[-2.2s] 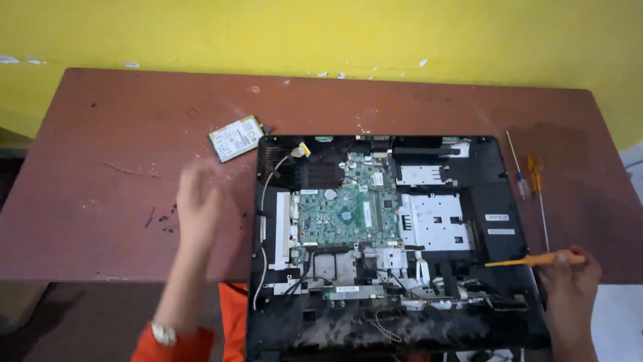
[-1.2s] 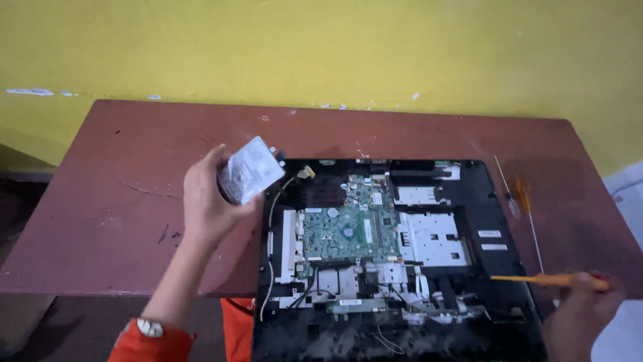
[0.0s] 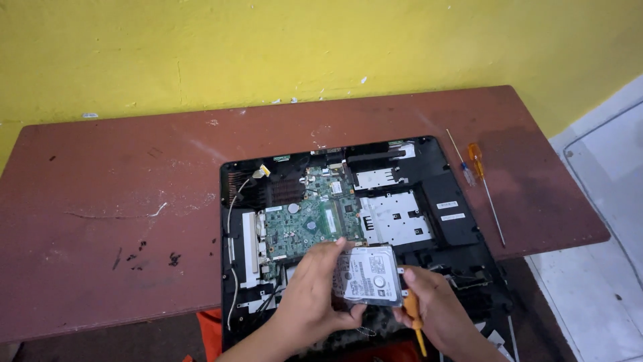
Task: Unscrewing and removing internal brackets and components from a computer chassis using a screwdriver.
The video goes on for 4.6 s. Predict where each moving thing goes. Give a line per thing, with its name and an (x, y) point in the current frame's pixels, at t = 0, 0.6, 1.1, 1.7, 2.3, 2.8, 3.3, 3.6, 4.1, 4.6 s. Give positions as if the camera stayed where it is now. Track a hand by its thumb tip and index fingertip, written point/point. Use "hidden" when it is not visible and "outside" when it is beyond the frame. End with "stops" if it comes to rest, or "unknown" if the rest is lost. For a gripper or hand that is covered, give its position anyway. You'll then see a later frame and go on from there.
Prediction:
silver laptop hard drive: (369, 275) (385, 227) (404, 170) (392, 172) (384, 171) (382, 176) (379, 176) (378, 177) (374, 179) (374, 181)
orange screwdriver with red cap: (413, 313) (434, 273) (453, 196) (444, 188) (426, 172) (417, 174) (417, 171) (407, 172) (448, 177) (442, 172)
left hand: (365, 302)/(344, 241) (377, 263)/(378, 199) (366, 163)/(360, 152) (368, 158)/(362, 156) stops
right hand: (406, 267)/(383, 279) (405, 241)/(400, 234) (420, 170)/(420, 163) (409, 171)/(413, 163) (406, 179)/(404, 158) (403, 180)/(401, 163) (399, 179)/(398, 163) (390, 183)/(395, 164) (384, 187)/(401, 171) (379, 190)/(402, 176)

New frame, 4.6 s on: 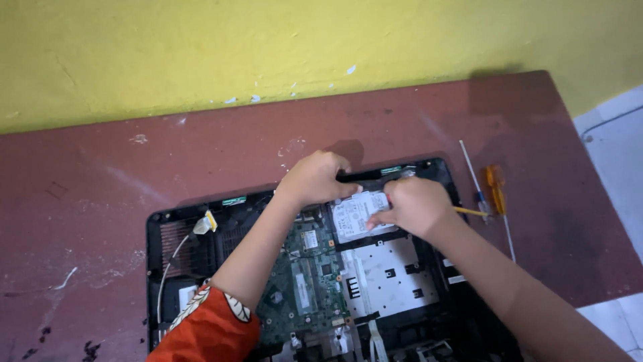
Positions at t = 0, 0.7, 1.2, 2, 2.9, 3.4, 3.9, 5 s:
orange screwdriver with red cap: (452, 209) (412, 211) (420, 199) (441, 202) (449, 225) (69, 357) (116, 337) (111, 355)
small black screw: (134, 342) (134, 342) (134, 342) (134, 342) (134, 342) (134, 342) (129, 354) outside
left hand: (355, 190)/(347, 184) (356, 190)/(347, 185) (357, 191)/(348, 183) (358, 193)/(348, 184) outside unknown
right hand: (369, 228)/(399, 208) (399, 224)/(394, 207) (401, 215)/(406, 206) (392, 224)/(400, 209) (387, 234)/(373, 197) outside/(70, 325) (115, 343)/(113, 310) (110, 352)/(120, 317)

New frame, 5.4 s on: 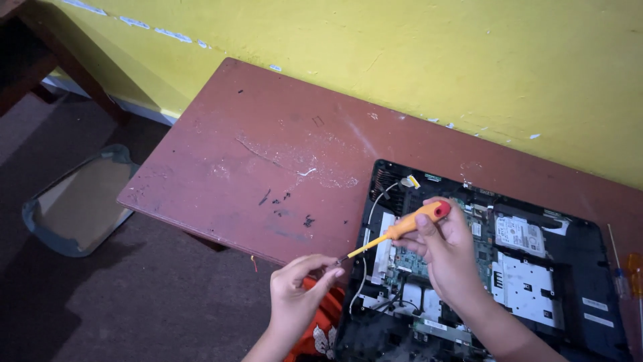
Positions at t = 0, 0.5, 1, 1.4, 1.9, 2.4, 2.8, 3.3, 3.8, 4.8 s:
orange screwdriver with red cap: (400, 228) (448, 251) outside (618, 238) (611, 235) (611, 224) (611, 219) (597, 227) (599, 232) (590, 224)
small black screw: (341, 259) (378, 270) (598, 247) (587, 229) (584, 216) (591, 209) (591, 211) (590, 214) (594, 220) (591, 219)
left hand: (342, 272)/(337, 262) (370, 277)/(367, 271) (530, 261)/(529, 217) (514, 309)/(518, 247) (523, 314)/(521, 250) (527, 314)/(524, 250) (522, 315)/(522, 251) (517, 316)/(522, 252) (518, 315)/(523, 253) (528, 304)/(525, 251)
right hand: (422, 217)/(423, 207) (464, 249)/(476, 228) outside (627, 243)/outside (613, 245)/outside (630, 236)/(634, 220) (582, 217)/(638, 235) (593, 220)/(626, 229) (590, 223)/(626, 238) (596, 220)/(612, 220)

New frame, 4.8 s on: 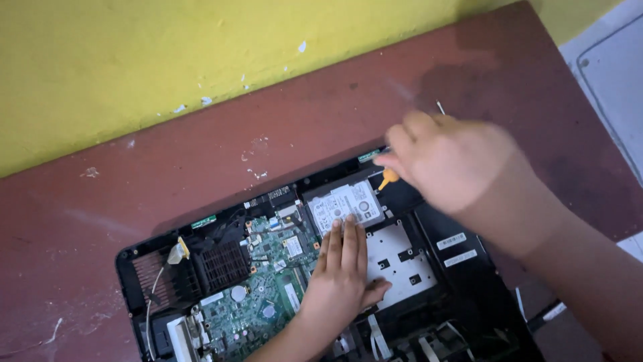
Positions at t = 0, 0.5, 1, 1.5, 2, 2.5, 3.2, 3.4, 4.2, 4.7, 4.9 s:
orange screwdriver with red cap: (392, 174) (401, 185) (406, 181) (407, 185) (393, 181) (387, 187) (396, 175) (400, 179) (404, 177) (404, 175) (408, 182)
right hand: (396, 162)/(412, 154) (395, 181)/(447, 182) (410, 165)/(437, 166) (400, 169)/(447, 168) (381, 175)/(429, 167) (394, 167)/(416, 164) (418, 168)/(418, 163) (374, 181)/(434, 173) (403, 170)/(450, 170) (403, 147)/(440, 158) (432, 183)/(442, 172)

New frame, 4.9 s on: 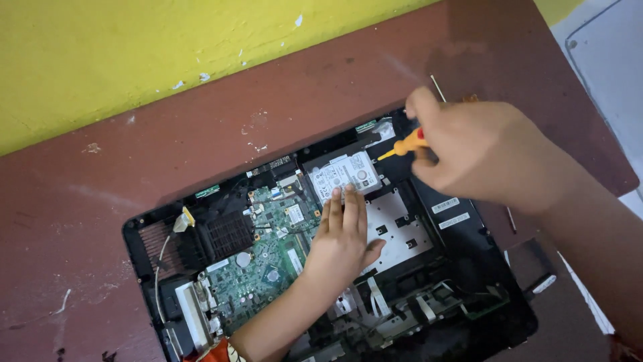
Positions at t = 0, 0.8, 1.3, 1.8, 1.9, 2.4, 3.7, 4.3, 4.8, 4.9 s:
orange screwdriver with red cap: (405, 145) (393, 146) (378, 141) (396, 138) (392, 144) (394, 142) (400, 134) (269, 241) (173, 336) (168, 339)
left hand: (386, 240)/(359, 192) (387, 239)/(361, 191) (386, 239)/(361, 192) (385, 237)/(360, 192) (385, 238)/(360, 191) (385, 237)/(361, 191) (385, 237)/(360, 192) (398, 312)/(376, 243) outside outside
right hand: (428, 145)/(438, 133) (388, 148)/(417, 139) (385, 135)/(387, 128) (404, 142)/(419, 122) (407, 144)/(418, 134) (395, 130)/(424, 120) (381, 128)/(444, 138) (300, 258)/(283, 223) (191, 347)/(179, 320) (186, 351)/(170, 323)

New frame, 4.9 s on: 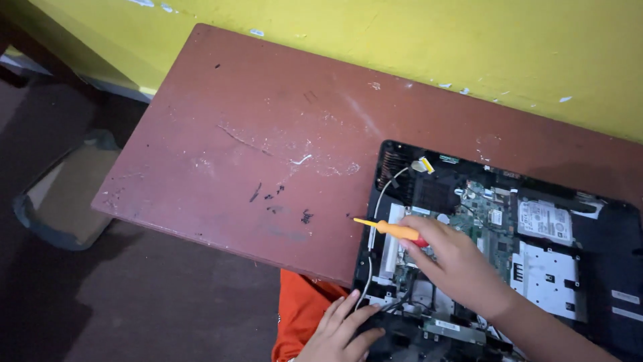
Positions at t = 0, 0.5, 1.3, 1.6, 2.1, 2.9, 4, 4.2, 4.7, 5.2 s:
orange screwdriver with red cap: (394, 230) (393, 230) (478, 312) (503, 338) outside outside (639, 248) outside outside outside
small black screw: (349, 215) (344, 215) (382, 290) (409, 309) (535, 334) (589, 239) (570, 243) (582, 237) (573, 240) (573, 240)
left hand: (371, 347)/(383, 331) (372, 358)/(386, 336) (387, 296)/(386, 291) (417, 317)/(422, 310) (550, 341)/(554, 336) (534, 280)/(546, 225) (543, 275)/(547, 226) stops
right hand: (408, 246)/(400, 221) (412, 248)/(404, 226) (524, 322)/(500, 302) outside/(527, 335) outside outside outside (641, 247)/outside outside outside

